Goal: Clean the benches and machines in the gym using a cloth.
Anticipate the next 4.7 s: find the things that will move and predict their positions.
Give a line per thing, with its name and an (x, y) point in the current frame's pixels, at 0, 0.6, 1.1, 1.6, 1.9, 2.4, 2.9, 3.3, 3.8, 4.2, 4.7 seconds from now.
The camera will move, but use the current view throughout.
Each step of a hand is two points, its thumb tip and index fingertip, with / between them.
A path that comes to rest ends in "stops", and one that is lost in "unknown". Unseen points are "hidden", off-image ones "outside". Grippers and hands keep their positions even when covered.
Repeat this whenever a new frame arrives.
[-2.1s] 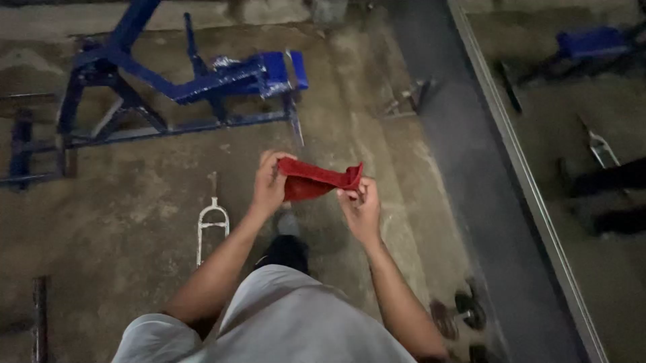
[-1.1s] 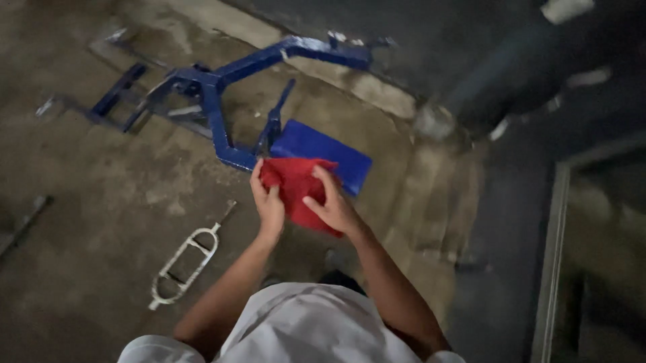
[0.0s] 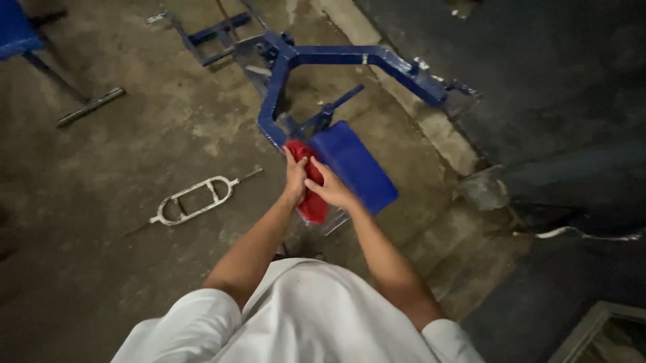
red cloth: (310, 182) (316, 184) (327, 177) (302, 166) (302, 166) (304, 167) (314, 174) (309, 165) (323, 166) (318, 164) (313, 163)
left hand: (303, 156)/(286, 145) (309, 168)/(299, 156) (321, 182)/(295, 163) (304, 182)/(287, 163) (308, 190)/(293, 170) (303, 191)/(292, 171) (299, 186)/(295, 170) (316, 179)/(307, 169) (318, 166)/(314, 155) (320, 174)/(305, 155) (297, 150)/(295, 130)
right hand: (308, 176)/(315, 155) (305, 159)/(309, 154) (328, 160)/(325, 158) (304, 165)/(293, 142) (297, 162)/(289, 130) (301, 165)/(296, 155) (321, 168)/(329, 167) (310, 158)/(317, 152) (330, 165)/(328, 160) (327, 156)/(326, 154) (318, 140)/(318, 144)

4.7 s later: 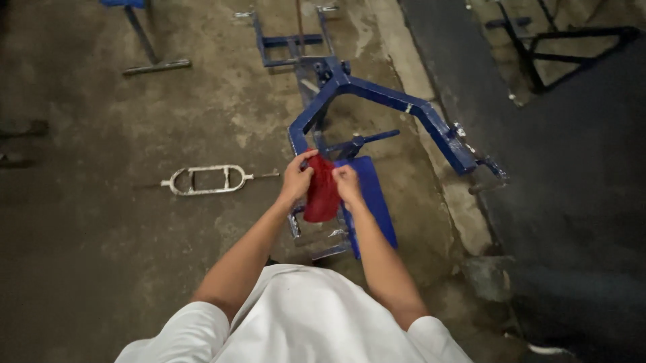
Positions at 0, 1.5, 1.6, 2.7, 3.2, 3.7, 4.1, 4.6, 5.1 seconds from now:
red cloth: (321, 188) (307, 162) (309, 164) (305, 204) (309, 177) (302, 216) (296, 218) (291, 215) (292, 226)
left hand: (310, 170)/(315, 152) (302, 170)/(301, 159) (301, 166)/(302, 155) (304, 219)/(300, 204) (309, 197)/(304, 179) (289, 233)/(298, 219) (284, 225)/(284, 216) (290, 205)/(276, 196) (287, 228)/(295, 226)
right hand: (334, 169)/(333, 172) (307, 173)/(311, 167) (308, 171)/(311, 164) (309, 231)/(306, 219) (310, 215)/(317, 187) (308, 241)/(306, 222) (314, 247)/(314, 226) (311, 256)/(315, 227) (330, 243)/(332, 220)

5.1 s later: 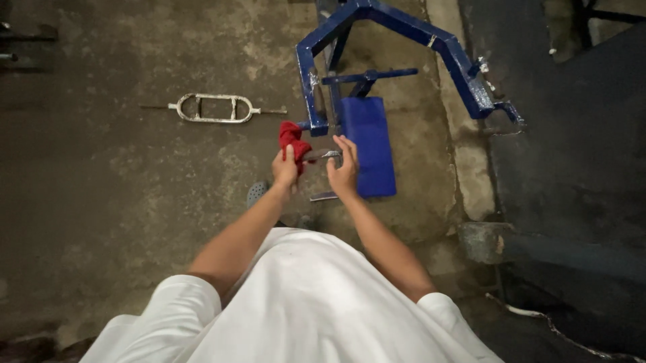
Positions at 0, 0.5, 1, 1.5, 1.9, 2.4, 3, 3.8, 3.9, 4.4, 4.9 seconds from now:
red cloth: (294, 144) (300, 159) (308, 145) (298, 156) (315, 161) (323, 151) (329, 156) (279, 80) (277, 80) (265, 57) (254, 44)
left hand: (288, 145)/(297, 146) (296, 166)/(297, 170) (291, 135)/(281, 143) (279, 151)/(277, 152) (295, 149)/(278, 127) (285, 145)/(281, 133) (290, 151)/(280, 135) (248, 84)/(256, 72) (249, 88)/(252, 76) (242, 45)/(249, 36) (261, 42)/(267, 28)
right hand: (329, 160)/(334, 135) (320, 157)/(320, 149) (324, 138)/(328, 135) (305, 172)/(310, 140) (332, 156)/(331, 155) (301, 159)/(300, 155) (346, 141)/(336, 137) (247, 96)/(246, 63) (242, 86)/(238, 57) (219, 67)/(215, 28) (274, 56)/(282, 29)

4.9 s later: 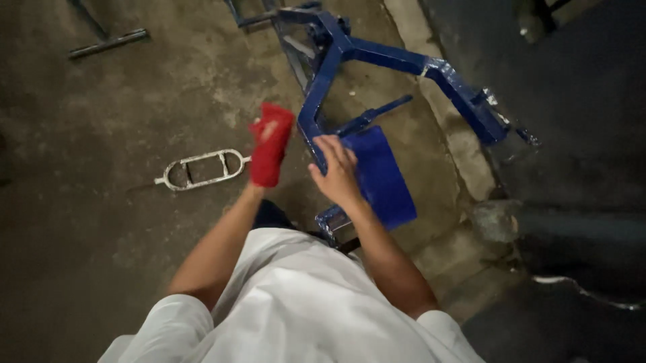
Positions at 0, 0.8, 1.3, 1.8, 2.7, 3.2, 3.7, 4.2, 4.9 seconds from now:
red cloth: (271, 144) (306, 126) (306, 122) (310, 110) (335, 59) (336, 55) (347, 45) (348, 43) (378, 53)
left hand: (278, 140)/(278, 123) (307, 146)/(308, 136) (305, 150)/(302, 142) (314, 131)/(309, 119) (339, 69)/(337, 65) (347, 61)/(344, 57) (343, 49)/(343, 37) (352, 67)/(337, 29) (352, 58)/(358, 25)
right hand: (310, 169)/(313, 143) (308, 148)/(327, 132) (305, 145)/(317, 127) (302, 140)/(320, 121) (321, 78)/(340, 71) (319, 75)/(320, 80) (340, 63)/(344, 44) (336, 38)/(347, 33) (364, 45)/(372, 36)

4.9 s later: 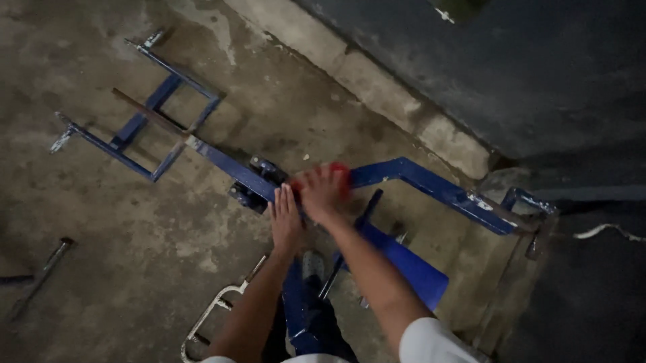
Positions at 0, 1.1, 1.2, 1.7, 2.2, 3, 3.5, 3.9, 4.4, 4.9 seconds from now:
red cloth: (323, 182) (397, 167) (404, 170) (412, 185) (440, 199) (444, 206) (371, 211) stops
left hand: (302, 217)/(288, 186) (335, 214)/(324, 179) (346, 215)/(339, 181) (408, 226)/(412, 193) (433, 237)/(439, 203) (443, 248)/(443, 215) (451, 218)/(454, 215) (446, 222)/(440, 214) (428, 296)/(432, 276) outside
right hand: (305, 191)/(307, 173) (417, 191)/(428, 167) (426, 201)/(441, 177) (456, 235)/(457, 209) (449, 220)/(476, 205) (469, 229)/(501, 219) (488, 231)/(490, 225) (463, 252)/(467, 243) (473, 344)/(486, 330) outside

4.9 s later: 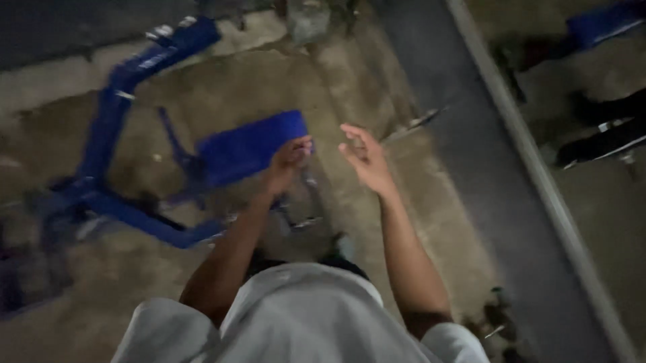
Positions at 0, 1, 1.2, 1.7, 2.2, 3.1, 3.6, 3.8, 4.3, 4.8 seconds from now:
left hand: (299, 159)/(306, 146) (373, 76)/(369, 68) (365, 38)/(359, 30) (321, 22)/(308, 19) outside outside (103, 19)/(98, 33) (103, 28)/(99, 41) (159, 110)/(161, 121) (196, 150)/(201, 159)
right hand: (343, 148)/(344, 130) (413, 45)/(402, 31) outside outside outside outside outside/(75, 10) (71, 5)/(70, 20) (116, 76)/(114, 86) (145, 103)/(143, 111)

